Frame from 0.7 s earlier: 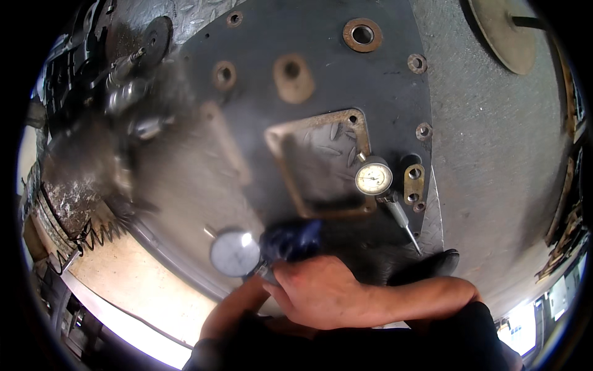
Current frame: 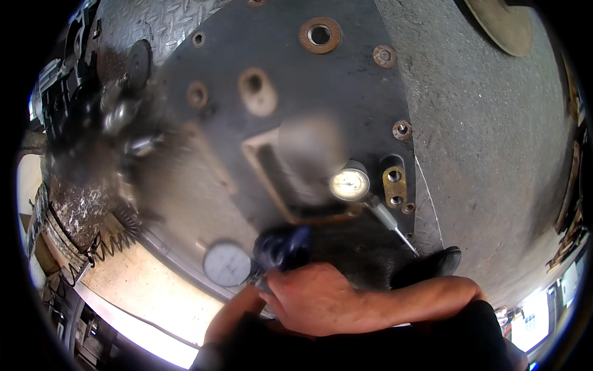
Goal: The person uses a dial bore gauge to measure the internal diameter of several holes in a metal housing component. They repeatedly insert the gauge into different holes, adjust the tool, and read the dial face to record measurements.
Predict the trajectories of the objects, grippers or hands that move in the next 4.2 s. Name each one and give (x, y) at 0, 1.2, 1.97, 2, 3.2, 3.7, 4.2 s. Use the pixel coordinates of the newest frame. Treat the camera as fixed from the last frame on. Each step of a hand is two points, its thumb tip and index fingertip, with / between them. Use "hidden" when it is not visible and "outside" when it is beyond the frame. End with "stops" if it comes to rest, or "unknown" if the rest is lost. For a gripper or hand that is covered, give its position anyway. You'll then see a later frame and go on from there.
large dial bore gauge: (239, 270) (235, 278) (251, 282) (250, 282) (262, 282) stops
right hand: (265, 300)/(282, 288) (257, 305)/(272, 293) (262, 312)/(275, 299) (261, 313)/(276, 300) (264, 318)/(281, 308) stops

